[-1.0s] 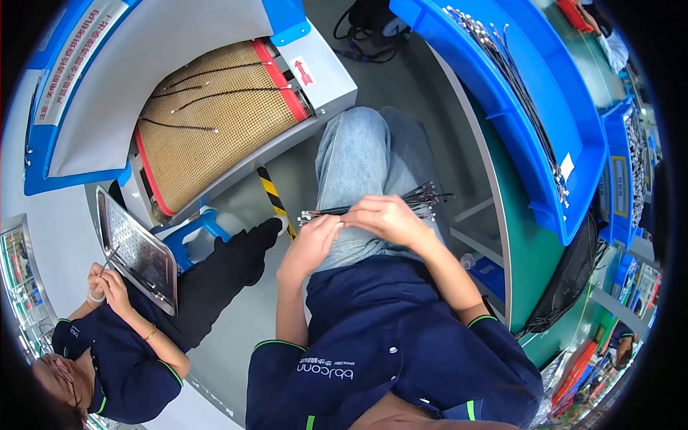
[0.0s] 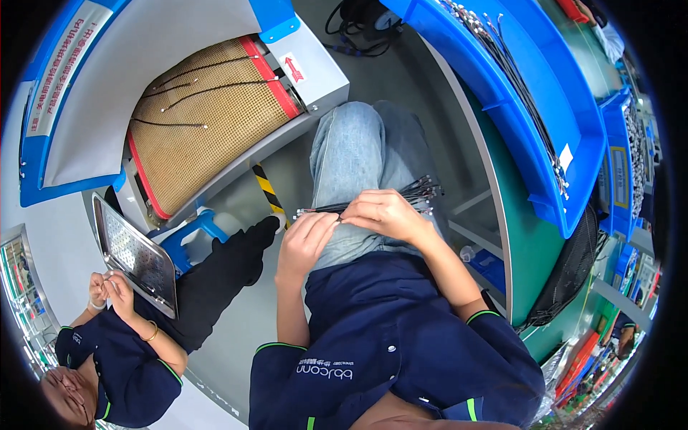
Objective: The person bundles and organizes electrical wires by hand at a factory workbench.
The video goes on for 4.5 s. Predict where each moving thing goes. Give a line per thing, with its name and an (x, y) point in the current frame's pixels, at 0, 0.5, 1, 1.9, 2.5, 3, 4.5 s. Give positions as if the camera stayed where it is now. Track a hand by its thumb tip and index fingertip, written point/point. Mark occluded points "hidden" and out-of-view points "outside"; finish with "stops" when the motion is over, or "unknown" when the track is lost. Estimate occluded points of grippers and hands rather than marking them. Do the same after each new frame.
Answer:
black cable with metal end connectors: hidden hidden (339, 201) (328, 199) (320, 197) (269, 140) (226, 99)
left hand: (335, 225)/(332, 215) (333, 225)/(331, 219) (306, 218)/(305, 213) (272, 225)/(269, 221) (256, 214)/(254, 211) (177, 163)/(175, 159) (285, 218)/(287, 205)
right hand: (349, 223)/(349, 215) (355, 222)/(352, 213) (389, 197)/(385, 188) (427, 186)/(427, 181) (410, 184)/(413, 180) (334, 128)/(333, 120) (345, 199)/(349, 193)

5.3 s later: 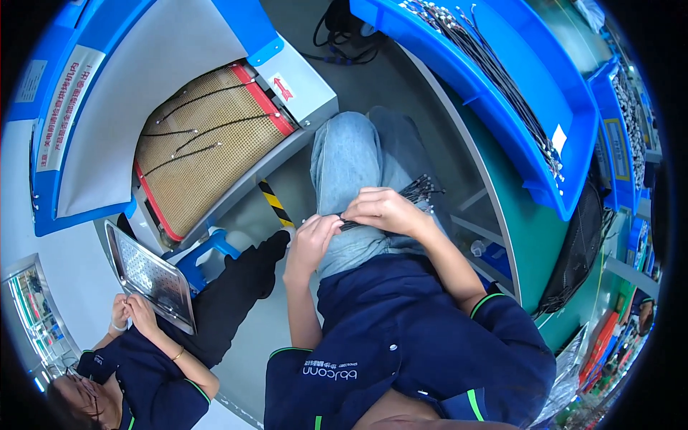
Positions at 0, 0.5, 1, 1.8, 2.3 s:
left hand: (339, 224)/(336, 219) (342, 222)/(340, 216) (338, 222)/(337, 218) (288, 233)/(285, 231) (281, 236)/(277, 235)
right hand: (353, 221)/(349, 215) (356, 222)/(353, 216) (371, 213)/(370, 208) (425, 184)/(423, 179) (425, 187)/(425, 183)

